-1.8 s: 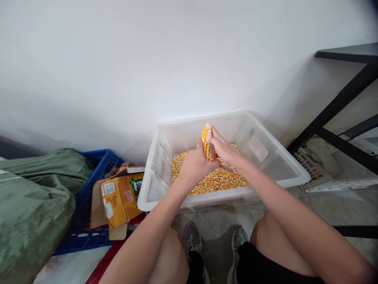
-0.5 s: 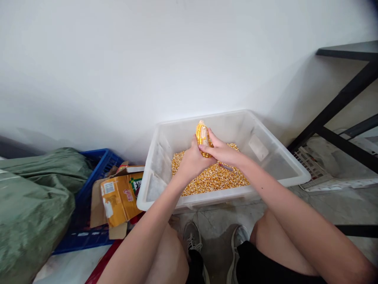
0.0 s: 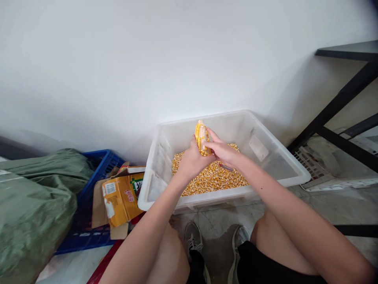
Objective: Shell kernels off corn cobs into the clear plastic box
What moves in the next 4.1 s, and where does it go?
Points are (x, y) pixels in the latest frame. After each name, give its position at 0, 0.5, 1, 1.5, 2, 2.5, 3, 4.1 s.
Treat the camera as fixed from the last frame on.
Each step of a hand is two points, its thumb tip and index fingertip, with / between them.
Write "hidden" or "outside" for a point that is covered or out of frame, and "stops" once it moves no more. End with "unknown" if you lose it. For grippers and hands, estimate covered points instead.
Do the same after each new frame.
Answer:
yellow corn cob: (202, 139) (205, 140) (205, 142) (206, 142) (205, 140) (205, 141) (211, 143) (203, 134)
left hand: (216, 156)/(198, 136) (218, 161)/(205, 149) (219, 163)/(208, 154) (218, 161)/(207, 150) (221, 160)/(207, 144) (221, 161)/(209, 149) (218, 161)/(206, 150) (208, 150)/(198, 135)
right hand: (202, 141)/(206, 126) (202, 142)/(200, 137) (205, 144)/(204, 145) (202, 139)/(205, 143) (205, 136)/(204, 142) (207, 138)/(206, 136) (217, 130)/(214, 136) (209, 139)/(206, 135)

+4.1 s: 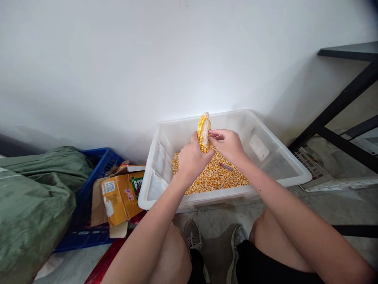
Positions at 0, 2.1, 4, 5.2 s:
yellow corn cob: (204, 133) (206, 137) (222, 136) (224, 137)
left hand: (208, 149)/(199, 134) (215, 151)/(205, 148) (220, 161)/(216, 135) (233, 157)/(215, 127)

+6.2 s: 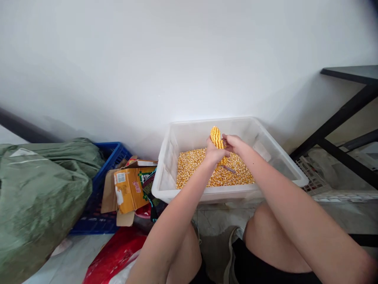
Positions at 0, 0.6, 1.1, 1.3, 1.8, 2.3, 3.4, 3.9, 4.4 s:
yellow corn cob: (217, 141) (223, 136) (228, 135) (228, 134) (223, 135) (222, 136) (215, 136) (217, 137) (214, 139)
right hand: (222, 135)/(218, 138) (227, 124)/(219, 129) (232, 122)/(224, 126) unknown

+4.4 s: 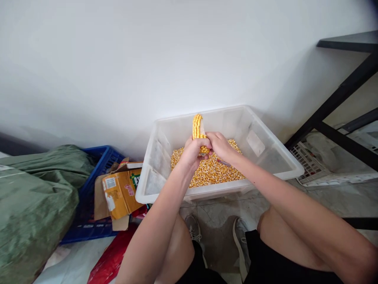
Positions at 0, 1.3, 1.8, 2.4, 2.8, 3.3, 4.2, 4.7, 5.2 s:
yellow corn cob: (200, 134) (213, 133) (220, 136) (211, 131) (208, 131) (207, 133) (206, 140) (202, 139) (188, 141)
left hand: (213, 146)/(208, 140) (215, 132)/(215, 136) (228, 156)/(219, 129) (220, 153)/(208, 130) (218, 152)/(205, 126) (219, 152)/(205, 124) (208, 125)/(213, 128) (208, 125)/(209, 127) (184, 127)/(192, 132)
right hand: (206, 137)/(207, 145) (215, 113)/(209, 124) (227, 109)/(211, 120) (219, 112)/(205, 118) unknown

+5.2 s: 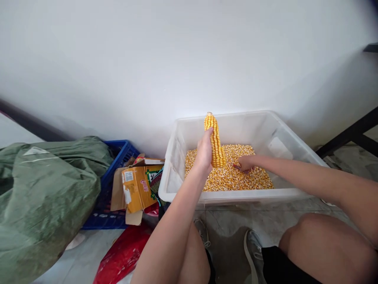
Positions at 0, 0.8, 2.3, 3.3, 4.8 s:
yellow corn cob: (214, 141) (210, 142) (204, 131) (222, 141) (228, 146)
small red-handled screwdriver: (237, 166) (241, 146) (219, 153) (238, 146) (250, 145)
left hand: (213, 126)/(218, 132) (212, 127)/(211, 135) (216, 131)/(203, 135) (227, 133)/(221, 144) (237, 138)/(230, 148)
right hand: (237, 170)/(239, 168) (239, 151)/(238, 157) (227, 161)/(224, 162) (241, 145)/(238, 154) (251, 142)/(246, 148)

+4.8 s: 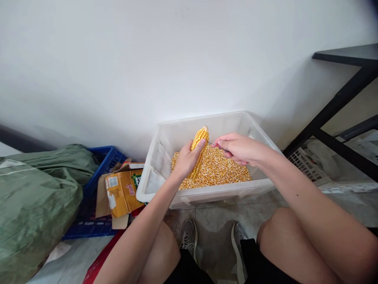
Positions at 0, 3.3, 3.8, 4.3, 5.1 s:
yellow corn cob: (199, 148) (189, 145) (188, 145) (187, 145) (190, 144)
small red-handled screwdriver: (218, 146) (217, 136) (212, 148) (212, 151) (212, 158)
left hand: (204, 140)/(202, 149) (187, 128)/(192, 137) unknown
right hand: (216, 144)/(213, 150) (216, 137)/(217, 141) (208, 152)/(205, 153) (210, 153)/(209, 156) (209, 162)/(209, 167)

